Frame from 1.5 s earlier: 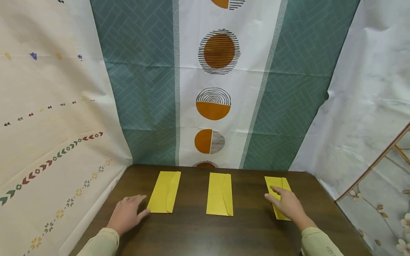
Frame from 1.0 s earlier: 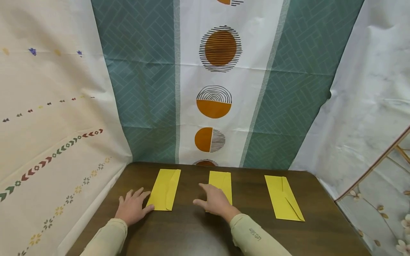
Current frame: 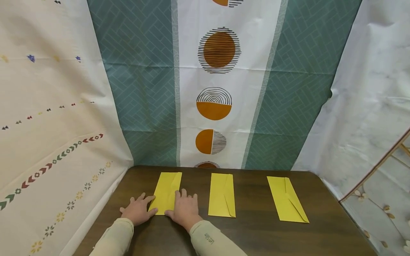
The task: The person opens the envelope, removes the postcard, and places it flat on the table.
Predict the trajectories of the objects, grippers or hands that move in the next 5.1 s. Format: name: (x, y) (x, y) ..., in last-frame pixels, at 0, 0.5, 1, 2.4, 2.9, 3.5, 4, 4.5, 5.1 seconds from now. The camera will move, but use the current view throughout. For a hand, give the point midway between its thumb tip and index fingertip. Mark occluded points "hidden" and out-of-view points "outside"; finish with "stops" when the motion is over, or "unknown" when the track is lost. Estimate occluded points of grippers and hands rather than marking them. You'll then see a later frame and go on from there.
right hand: (169, 203) (170, 202) (172, 200) (179, 204) stops

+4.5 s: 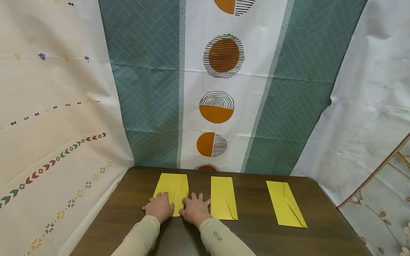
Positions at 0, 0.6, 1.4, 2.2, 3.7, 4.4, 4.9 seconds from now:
right hand: (179, 206) (179, 206) (179, 205) (176, 197) (176, 198) (186, 200) (189, 197)

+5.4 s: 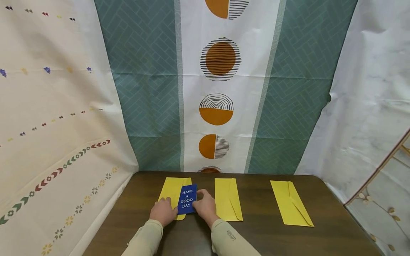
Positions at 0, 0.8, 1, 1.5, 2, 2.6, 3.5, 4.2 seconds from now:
blue "Have a good day" postcard: (187, 199) (195, 198) (199, 198) (204, 197) (197, 198) stops
left hand: (170, 207) (178, 212) (177, 211) (177, 210) (175, 210) (176, 210) (176, 206) (218, 211)
right hand: (193, 199) (200, 198) (204, 198) (209, 197) (202, 199) (202, 199) (220, 195) (238, 199)

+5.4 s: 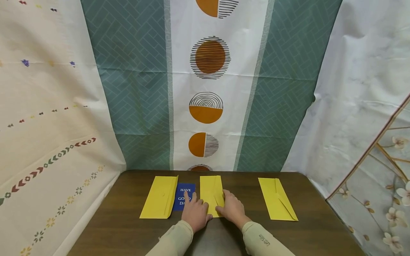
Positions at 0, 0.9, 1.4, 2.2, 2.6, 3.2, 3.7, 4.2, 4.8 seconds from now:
left hand: (207, 212) (206, 212) (207, 213) (213, 206) stops
right hand: (218, 200) (231, 196) (230, 201) (225, 204) (225, 205) (227, 205) (223, 202) (220, 192) (222, 194)

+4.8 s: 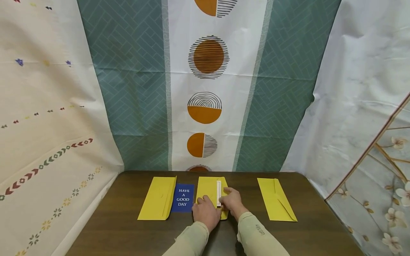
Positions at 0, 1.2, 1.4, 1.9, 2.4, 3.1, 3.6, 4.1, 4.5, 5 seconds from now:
white postcard with red design: (219, 193) (234, 192) (240, 192) (241, 192) (242, 192) (236, 194) stops
left hand: (210, 206) (217, 214) (217, 214) (217, 214) (215, 211) (216, 212) (217, 214) (217, 214) (218, 208) (226, 209)
right hand: (221, 195) (244, 195) (249, 195) (250, 195) (251, 195) (248, 197) (249, 196) (249, 196) (249, 197) (269, 198)

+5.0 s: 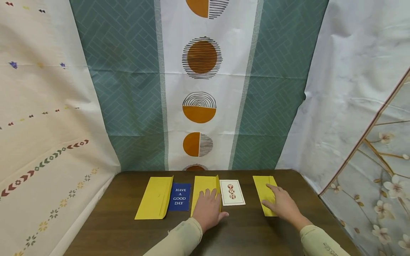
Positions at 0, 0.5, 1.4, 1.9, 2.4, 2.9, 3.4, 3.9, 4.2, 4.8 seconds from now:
yellow envelope: (270, 195) (271, 195) (257, 197) stops
left hand: (222, 206) (251, 223) (260, 230) stops
right hand: (263, 194) (279, 200) (264, 204) (278, 200) (276, 202) (275, 204) (267, 199) (269, 192) (270, 192) (271, 196)

